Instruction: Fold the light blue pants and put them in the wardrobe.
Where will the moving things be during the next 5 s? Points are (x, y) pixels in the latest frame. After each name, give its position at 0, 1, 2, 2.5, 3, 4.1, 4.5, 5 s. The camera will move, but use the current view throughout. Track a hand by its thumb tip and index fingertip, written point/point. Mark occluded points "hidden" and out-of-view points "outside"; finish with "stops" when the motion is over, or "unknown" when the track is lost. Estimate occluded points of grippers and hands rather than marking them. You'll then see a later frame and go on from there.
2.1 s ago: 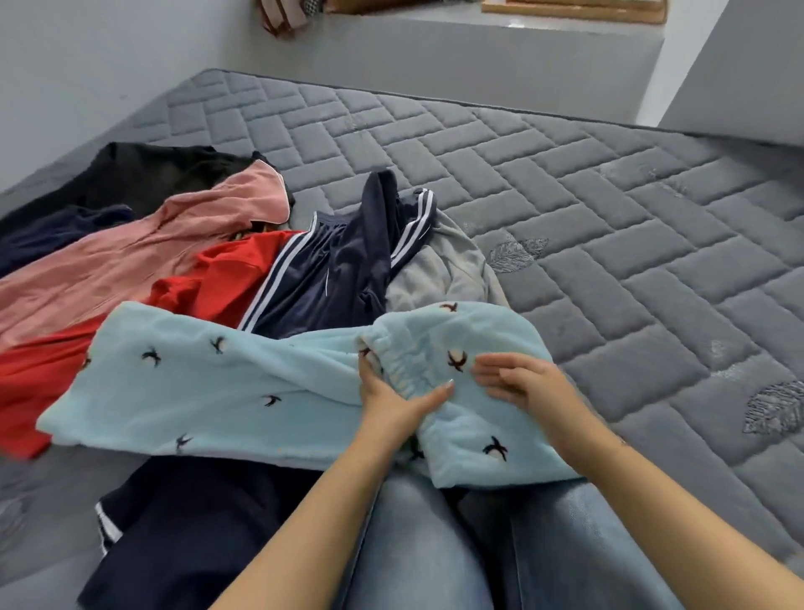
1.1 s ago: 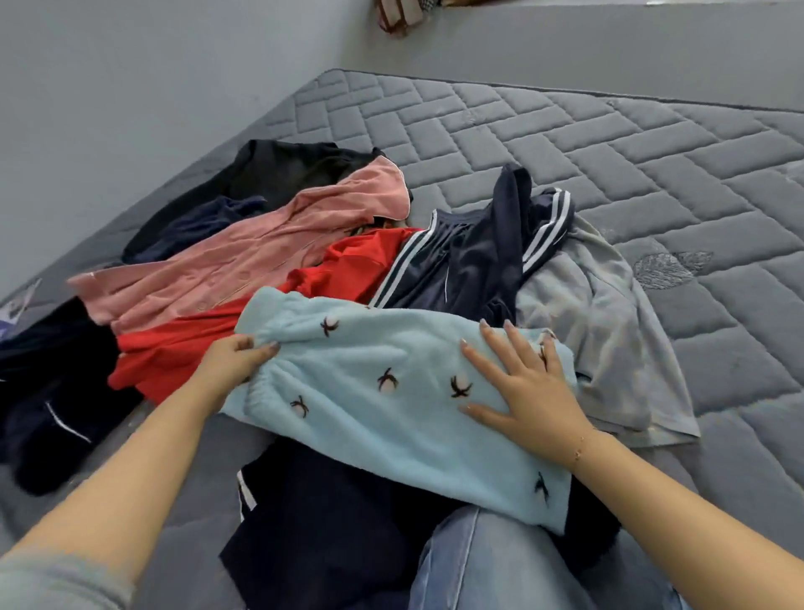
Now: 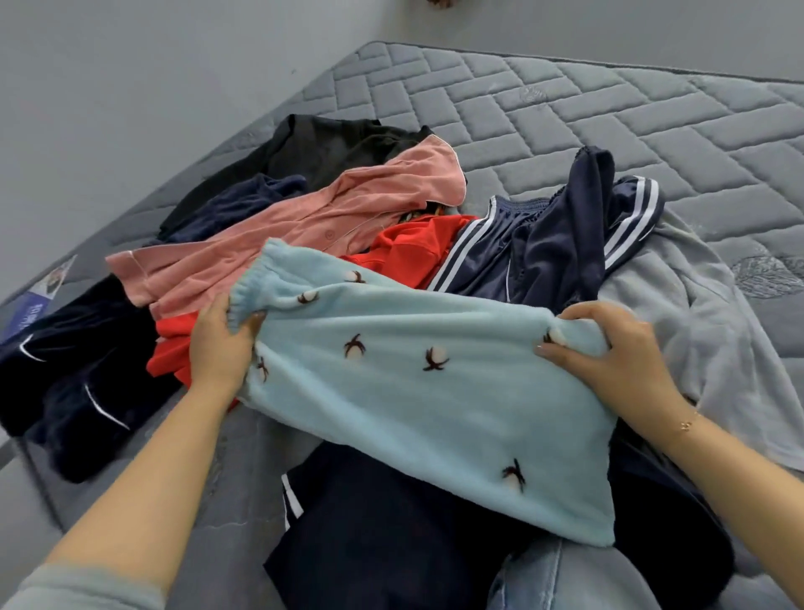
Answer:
light blue fleece pants: (433, 390) (522, 404) (485, 407) (433, 402) (454, 400) (453, 416) (448, 413) (471, 408)
left hand: (265, 312)/(256, 300) (570, 411)/(557, 349) (437, 417)/(433, 398) (425, 423)/(395, 418) (413, 422)/(394, 443) (406, 474)/(399, 459) (408, 470)/(406, 456) (411, 466)/(413, 456)
right hand: (537, 348)/(554, 325) (688, 414)/(680, 417) (512, 343)/(489, 318) (456, 379)/(456, 320) (572, 369)/(563, 327) (555, 470)/(553, 432) (550, 444)/(541, 456) (611, 411)/(622, 427)

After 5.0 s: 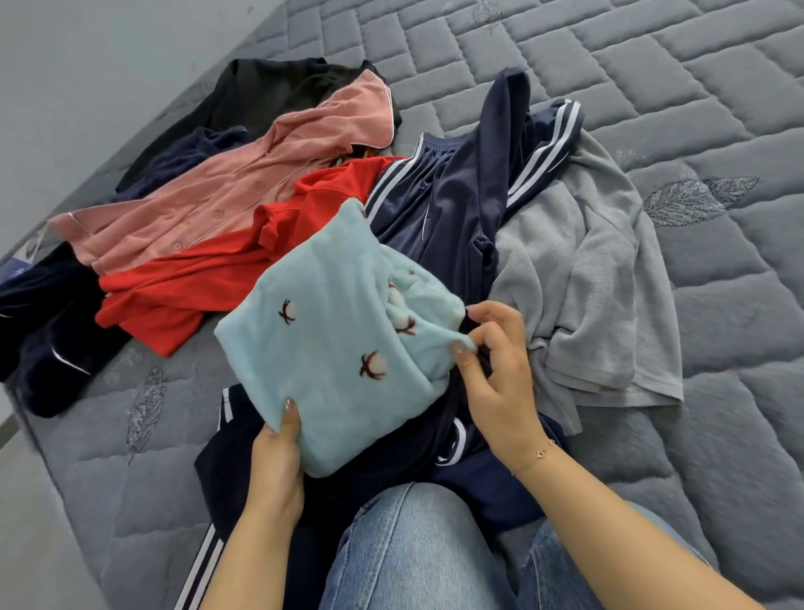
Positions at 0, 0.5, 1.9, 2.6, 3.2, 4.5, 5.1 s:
light blue fleece pants: (337, 342) (345, 342) (369, 336) (122, 309) hidden hidden hidden
left hand: (291, 395)/(302, 387) (306, 388)/(329, 376) (291, 318)/(320, 318) outside unknown
right hand: (458, 340)/(465, 355) (467, 336)/(451, 343) (362, 276)/(405, 290) (44, 186)/(124, 227) unknown

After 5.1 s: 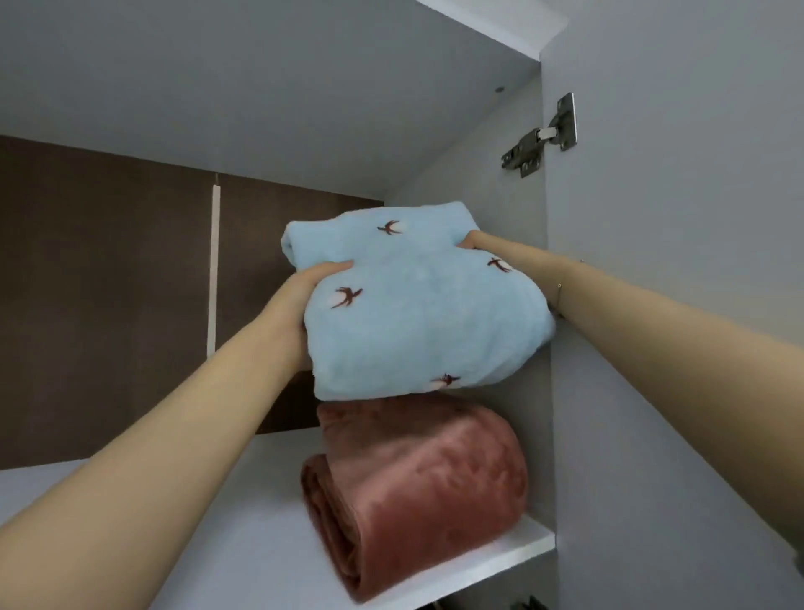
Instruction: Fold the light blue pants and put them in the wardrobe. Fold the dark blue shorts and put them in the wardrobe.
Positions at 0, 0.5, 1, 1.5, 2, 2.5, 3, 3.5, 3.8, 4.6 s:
light blue fleece pants: (415, 306) (434, 400) (420, 413) (426, 409) (394, 405) (394, 405) hidden hidden hidden hidden
left hand: (355, 270)/(366, 275) (387, 392)/(383, 400) (361, 358)/(345, 329) (350, 374)/(335, 378) (349, 346)/(345, 300) outside unknown
right hand: (455, 255)/(459, 266) (433, 318)/(438, 311) (394, 374)/(388, 364) (402, 365)/(402, 346) (474, 360)/(459, 363) unknown

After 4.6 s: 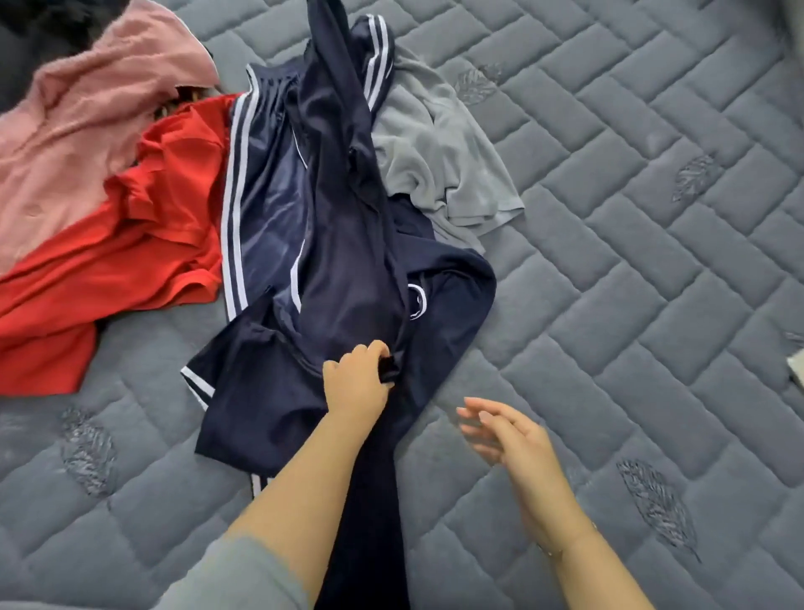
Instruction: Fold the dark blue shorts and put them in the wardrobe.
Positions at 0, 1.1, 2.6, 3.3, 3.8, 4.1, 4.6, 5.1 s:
dark navy pants with white side stripes: (342, 321) (394, 458) (416, 555) (410, 578) hidden hidden hidden hidden
left hand: (397, 375)/(388, 352) (371, 441)/(354, 415) (394, 573)/(390, 534) outside/(350, 575) unknown
right hand: (482, 418)/(462, 405) (450, 575)/(469, 592) (505, 500)/(496, 484) (534, 472)/(538, 422) unknown

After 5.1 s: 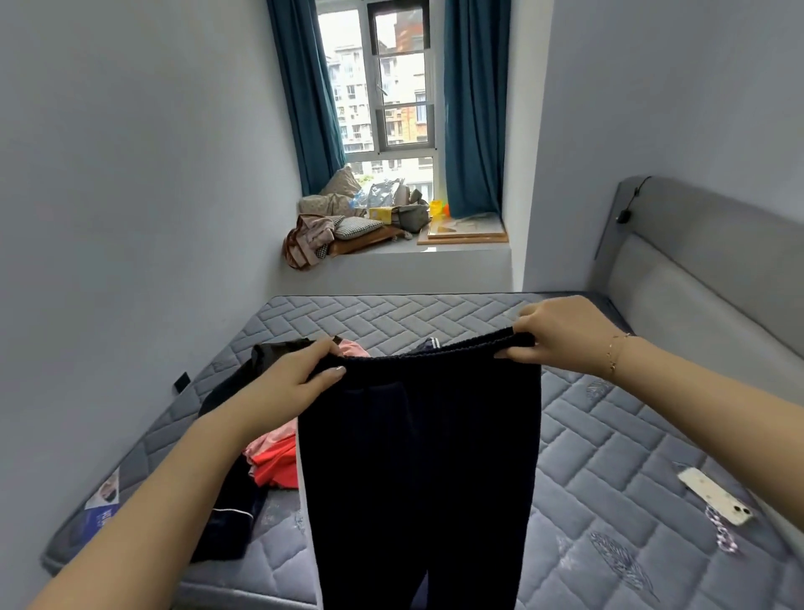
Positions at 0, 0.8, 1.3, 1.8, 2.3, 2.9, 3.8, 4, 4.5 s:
dark navy pants with white side stripes: (421, 478) (421, 494) (417, 461) (427, 490) (396, 487) (231, 549) (197, 565) (331, 495) (565, 436)
left hand: (347, 370)/(344, 371) (327, 357)/(300, 359) (314, 333)/(314, 328) (405, 361)/(411, 362) (358, 370)/(372, 358) (184, 400)/(205, 370) (165, 434)/(172, 407) (316, 395)/(324, 380) (563, 373)/(552, 366)
right hand: (495, 352)/(527, 346) (515, 373)/(547, 373) (504, 331)/(499, 326) (419, 357)/(427, 365) (411, 368)/(402, 351) (269, 461)/(260, 408) (209, 456)/(231, 415) (354, 421)/(356, 413) (590, 377)/(599, 374)

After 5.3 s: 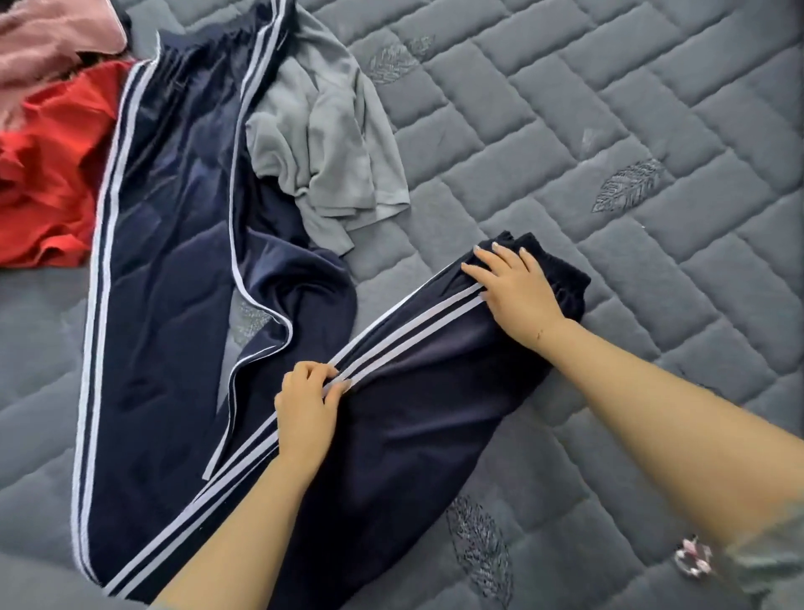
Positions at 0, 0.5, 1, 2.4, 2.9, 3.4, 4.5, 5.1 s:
dark navy pants with white side stripes: (396, 434) (380, 432) (339, 463) outside (343, 459) (425, 380) (410, 397) (387, 496)
left hand: (343, 379)/(335, 378) (317, 369)/(310, 366) (186, 594)/(183, 578) outside (310, 452)/(322, 420) (414, 396)/(407, 353) (276, 443)/(268, 438) (252, 476)/(251, 461)
right hand: (489, 288)/(468, 262) (459, 263)/(450, 247) (280, 562)/(264, 538) outside (341, 481)/(325, 426) (525, 317)/(530, 305) (383, 545)/(396, 533) outside

